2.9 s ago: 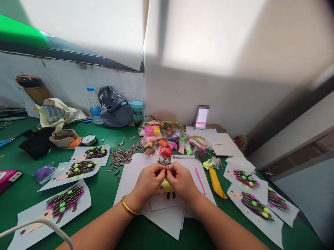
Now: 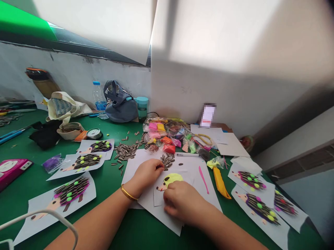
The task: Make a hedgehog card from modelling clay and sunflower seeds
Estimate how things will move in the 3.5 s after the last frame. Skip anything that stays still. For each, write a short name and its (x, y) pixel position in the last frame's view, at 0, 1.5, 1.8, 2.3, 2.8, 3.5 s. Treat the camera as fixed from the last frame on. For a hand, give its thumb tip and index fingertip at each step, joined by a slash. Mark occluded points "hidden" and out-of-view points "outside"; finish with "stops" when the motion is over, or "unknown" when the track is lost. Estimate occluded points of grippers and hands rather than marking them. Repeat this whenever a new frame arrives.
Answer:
left hand: (162, 169)/(164, 170) (161, 171)/(164, 171) (158, 174)/(161, 176) (158, 174)/(161, 176) (158, 174)/(162, 176) (164, 167)/(166, 169)
right hand: (168, 204)/(167, 203) (174, 178)/(170, 179) (171, 180)/(168, 181) (168, 182)/(170, 184) (173, 177)/(171, 177) (183, 164)/(179, 162)

